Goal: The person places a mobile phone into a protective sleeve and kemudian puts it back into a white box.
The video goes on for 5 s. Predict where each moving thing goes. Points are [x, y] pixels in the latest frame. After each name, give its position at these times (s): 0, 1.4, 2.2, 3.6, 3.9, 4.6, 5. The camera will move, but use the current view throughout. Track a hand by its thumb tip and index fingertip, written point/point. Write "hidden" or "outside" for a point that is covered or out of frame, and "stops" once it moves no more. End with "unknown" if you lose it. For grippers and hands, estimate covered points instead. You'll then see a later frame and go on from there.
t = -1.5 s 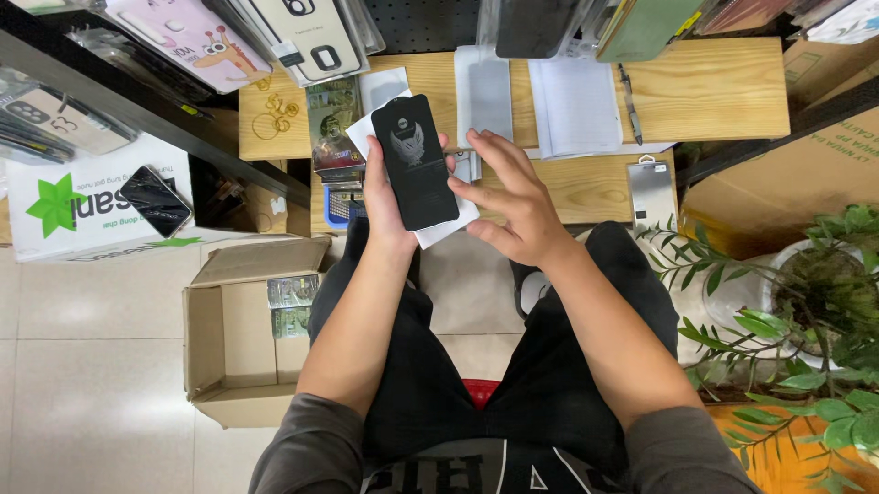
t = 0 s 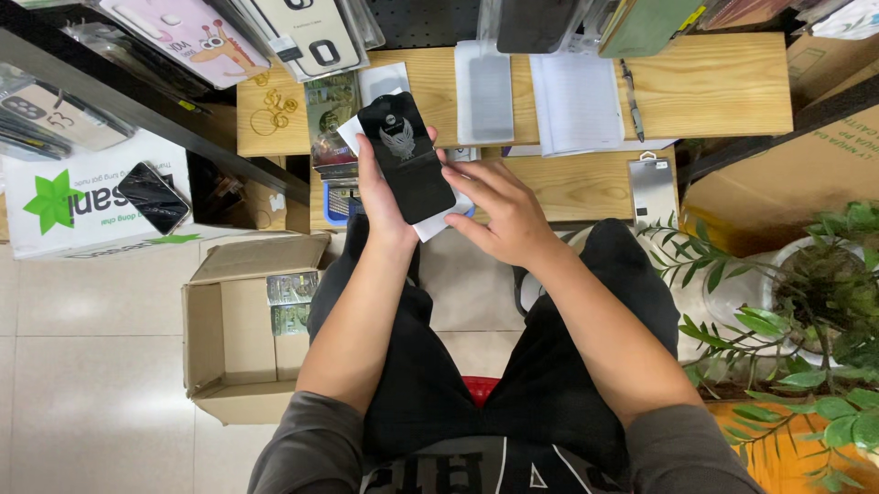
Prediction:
black glass screen protector: [408, 158] [411, 158] [390, 152] [398, 151] [398, 151] [399, 151] [402, 144]
white translucent protective sleeve: [434, 217] [434, 218] [418, 203] [421, 203] stops
left hand: [360, 127]/[426, 124] [365, 123]/[427, 122] [345, 130]/[398, 109] [347, 126]/[406, 110] [346, 126]/[403, 109] [352, 131]/[412, 112] [353, 125]/[422, 110]
right hand: [445, 214]/[443, 171] [447, 210]/[444, 165] [449, 223]/[439, 187] [448, 220]/[438, 185] [446, 223]/[436, 187] [442, 223]/[434, 191] [443, 217]/[436, 183]

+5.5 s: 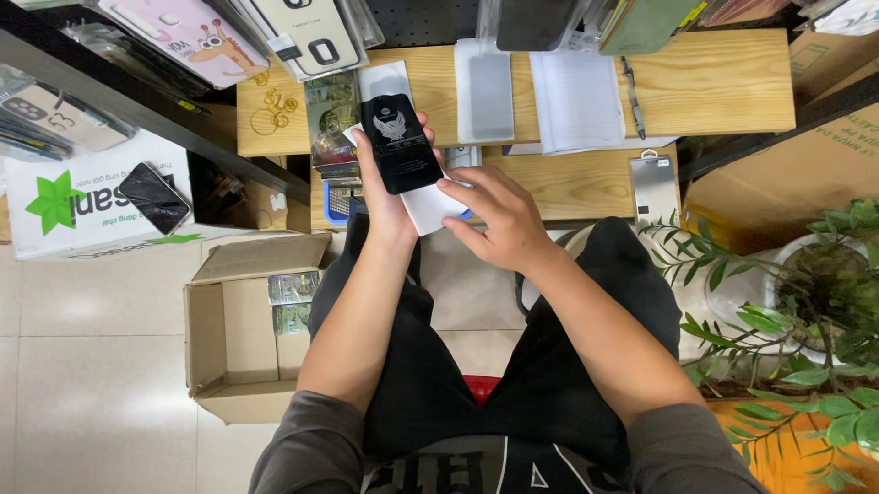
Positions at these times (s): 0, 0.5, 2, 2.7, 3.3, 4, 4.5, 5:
black glass screen protector: [401, 143] [402, 142] [416, 144] [425, 142] [426, 143] [434, 142] [435, 143] [440, 145]
left hand: [350, 125]/[417, 109] [356, 126]/[412, 110] [388, 124]/[409, 121] [406, 131]/[417, 123] [412, 132]/[423, 125] [423, 130]/[430, 128] [425, 129]/[435, 127] [429, 133]/[440, 134]
right hand: [444, 216]/[437, 183] [442, 219]/[433, 186] [431, 239]/[416, 203] [435, 232]/[421, 191] [436, 228]/[423, 186] stops

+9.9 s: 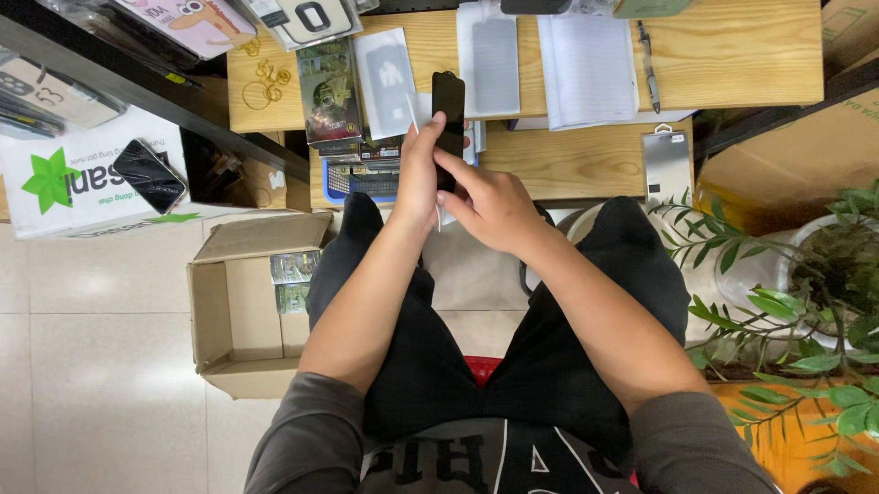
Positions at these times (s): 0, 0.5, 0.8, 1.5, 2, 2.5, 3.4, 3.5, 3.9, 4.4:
black glass screen protector: [450, 130] [450, 130] [450, 130] [450, 131] [451, 131] [461, 133] [456, 131] [439, 125] [440, 124] [487, 168]
white translucent protective sleeve: [437, 184] [436, 185] [436, 184] [437, 186] [438, 185] [452, 204] [452, 202] [441, 199] [436, 204] [457, 229]
left hand: [442, 114]/[454, 117] [444, 113]/[456, 117] [444, 113]/[455, 118] [444, 113]/[456, 117] [444, 116]/[455, 118] [451, 109]/[455, 91] [426, 110]/[468, 106] [406, 106]/[452, 100] [404, 106]/[459, 107] [466, 142]/[507, 169]
right hand: [441, 196]/[429, 153] [441, 196]/[430, 152] [440, 196]/[429, 153] [442, 193]/[431, 151] [441, 194]/[429, 152] [452, 177]/[441, 139] [475, 155]/[478, 108] [437, 208]/[426, 163] [441, 219]/[417, 172] [527, 155]/[525, 84]

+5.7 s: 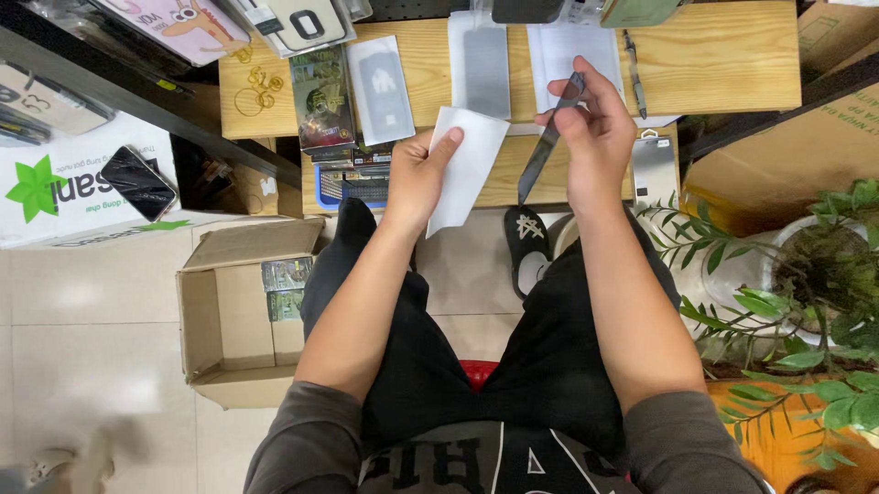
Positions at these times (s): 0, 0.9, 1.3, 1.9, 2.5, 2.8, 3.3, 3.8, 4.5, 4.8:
black glass screen protector: [549, 137] [593, 129] [565, 141] [533, 133] hidden hidden hidden hidden hidden hidden
white translucent protective sleeve: [464, 167] [490, 195] [488, 217] [499, 218] [483, 193] [486, 182] [489, 169] [479, 162] stops
left hand: [456, 131]/[450, 161] [503, 185]/[466, 197] [516, 206]/[503, 205] [514, 184]/[513, 187] [491, 152]/[488, 151] [487, 143]/[484, 139] [464, 130]/[477, 133] [465, 133]/[473, 135] stops
right hand: [562, 107]/[577, 65] [663, 88]/[600, 49] [624, 94]/[557, 72] [580, 97]/[541, 66] [491, 154]/[477, 126] [508, 131]/[507, 114] [523, 119]/[523, 129] [497, 136]/[498, 136] [468, 163]/[469, 149] [471, 167]/[471, 156]

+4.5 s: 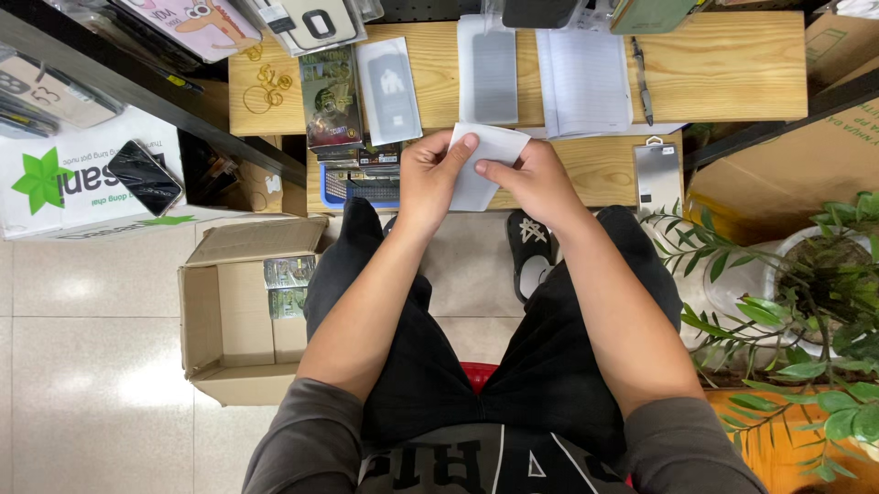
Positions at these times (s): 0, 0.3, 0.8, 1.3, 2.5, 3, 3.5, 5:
white translucent protective sleeve: [481, 165] [482, 164] [482, 164] [481, 165] [475, 169] [473, 169] [471, 170] [446, 160]
left hand: [475, 134]/[480, 136] [478, 139]/[481, 143] [487, 147]/[480, 154] [487, 144]/[481, 154] [475, 140]/[475, 143] [473, 143]/[473, 145] [472, 144]/[470, 148] [444, 122]/[445, 122]
right hand: [476, 165]/[477, 151] [479, 169]/[479, 158] [472, 178]/[477, 171] [468, 174]/[475, 169] [463, 174]/[480, 185] [463, 175]/[481, 188] [460, 177]/[477, 189] [453, 179]/[453, 196]

